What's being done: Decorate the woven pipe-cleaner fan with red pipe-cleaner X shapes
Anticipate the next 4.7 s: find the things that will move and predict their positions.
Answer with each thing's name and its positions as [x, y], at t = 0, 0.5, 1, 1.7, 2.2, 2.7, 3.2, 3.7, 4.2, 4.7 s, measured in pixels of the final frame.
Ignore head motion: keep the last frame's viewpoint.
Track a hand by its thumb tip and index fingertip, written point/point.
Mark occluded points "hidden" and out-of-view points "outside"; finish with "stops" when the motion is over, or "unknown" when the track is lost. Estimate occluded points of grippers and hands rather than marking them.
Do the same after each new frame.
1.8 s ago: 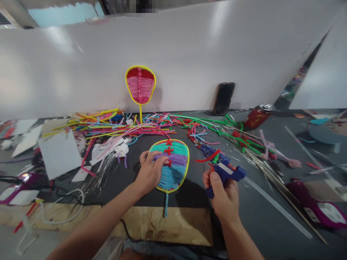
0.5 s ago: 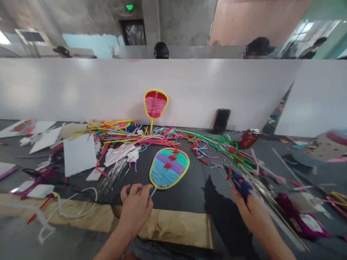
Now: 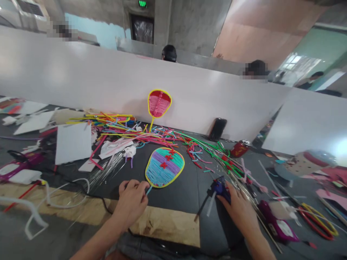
blue hot glue gun: [219, 188] [220, 187] [216, 187] [212, 188] stops
teal and purple woven fan: [164, 168] [171, 164] stops
orange pipe cleaner: hidden hidden hidden hidden hidden hidden [182, 119] [178, 130] [177, 127] hidden
left hand: [141, 194]/[149, 191] [166, 192]/[170, 187] [165, 167]/[168, 159] [159, 164]/[162, 154] [163, 166]/[160, 152] [163, 168]/[161, 155] [161, 168]/[162, 156] stops
right hand: [220, 194]/[225, 182] [222, 193]/[225, 181] [210, 174]/[206, 171] [198, 151]/[196, 150] [197, 151]/[196, 152] unknown

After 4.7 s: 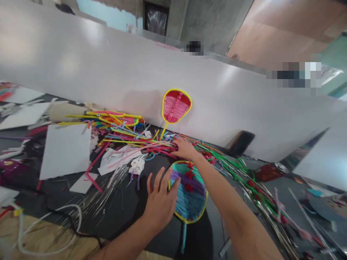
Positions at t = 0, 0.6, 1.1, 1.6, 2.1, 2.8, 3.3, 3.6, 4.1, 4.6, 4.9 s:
blue hot glue gun: [241, 227] [241, 227] [241, 227] [241, 227] [241, 227] [256, 232] [268, 224] [266, 224] stops
small red pipe-cleaner knot: hidden hidden hidden hidden hidden hidden hidden hidden hidden [300, 208] [239, 212]
left hand: [176, 193]/[180, 180] [176, 194]/[180, 182] [175, 198]/[180, 190] [175, 196]/[179, 192] [178, 195]/[182, 184] [179, 191]/[182, 181] [179, 191]/[182, 180] [180, 191]/[182, 181] [178, 190]/[182, 180] [179, 192]/[184, 182] [182, 192]/[184, 183]
right hand: [173, 150]/[173, 144] [170, 141]/[171, 136] [161, 142]/[164, 145] [174, 143]/[176, 147] [196, 149]/[196, 148] [261, 249]/[265, 241] [271, 239]/[271, 237] [290, 217]/[286, 220] [277, 206]/[287, 212] [289, 207]/[296, 220] [230, 214]/[227, 220]

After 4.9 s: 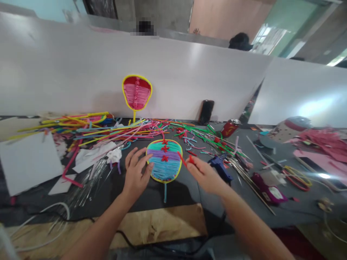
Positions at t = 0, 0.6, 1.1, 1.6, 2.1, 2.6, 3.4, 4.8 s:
short red pipe-cleaner piece: [182, 158] [157, 158] [162, 159] [163, 160] [167, 164] [170, 165] [163, 168] [164, 171]
short red pipe-cleaner piece: [185, 163] [179, 157] [184, 154] [187, 152] [168, 169] [167, 168] [166, 170] [170, 172]
small red pipe-cleaner knot: [191, 160] [183, 160] [216, 138] stops
left hand: [152, 164]/[154, 157] [163, 163]/[162, 162] [165, 166]/[164, 170] [166, 166]/[164, 168] [170, 170]/[168, 170] [170, 168]/[168, 173] [172, 174]/[170, 174] [170, 171]/[167, 176]
right hand: [187, 164]/[187, 170] [178, 164]/[177, 164] [211, 144]/[205, 139] [189, 154]/[185, 154] [174, 171]/[173, 172] [170, 172]/[166, 170] [174, 172]/[166, 173] [174, 170]/[172, 174]

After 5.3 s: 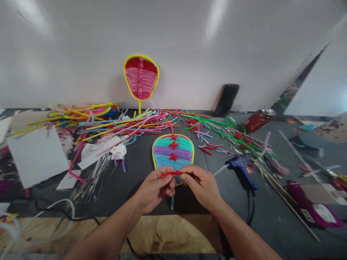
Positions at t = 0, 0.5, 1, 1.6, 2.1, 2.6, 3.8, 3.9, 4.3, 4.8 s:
short red pipe-cleaner piece: [168, 174] [172, 179] [175, 184] [173, 178] [175, 175] [173, 177] stops
short red pipe-cleaner piece: [176, 173] [178, 179] [179, 184] [175, 173] [176, 172] [180, 177] [175, 175] stops
left hand: [175, 175]/[173, 177] [180, 180]/[176, 182] [181, 182]/[176, 187] [172, 178]/[172, 179] [176, 172]/[176, 178] [175, 176]/[174, 179] stops
right hand: [182, 175]/[178, 174] [181, 177]/[183, 180] [182, 186]/[185, 186] [173, 188]/[175, 182] [184, 179]/[178, 178] [183, 178]/[178, 178] [182, 178]/[175, 177] [181, 179]/[175, 171] [180, 177]/[176, 172] [180, 178]/[175, 178]

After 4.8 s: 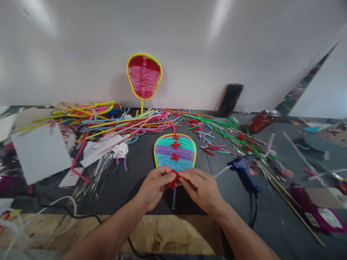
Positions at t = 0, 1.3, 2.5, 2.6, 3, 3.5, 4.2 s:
left hand: [178, 174]/[173, 180] [178, 176]/[175, 183] [178, 176]/[176, 180] [178, 177]/[177, 182] [178, 174]/[178, 174] [176, 172]/[174, 174] [178, 174]/[174, 178]

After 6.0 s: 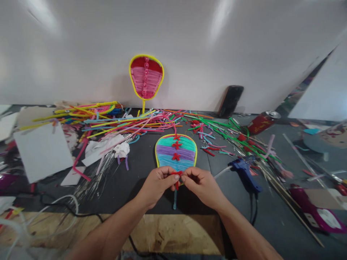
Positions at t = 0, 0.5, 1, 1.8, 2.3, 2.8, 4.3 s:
short red pipe-cleaner piece: [178, 180] [186, 180] [181, 178] [182, 175] [180, 173] [180, 174] [180, 177]
right hand: [183, 177]/[184, 184] [189, 174]/[188, 181] [186, 175]/[184, 176] [185, 176]/[179, 175] [185, 180]/[179, 181] [182, 178]/[183, 182] [181, 178]/[183, 182]

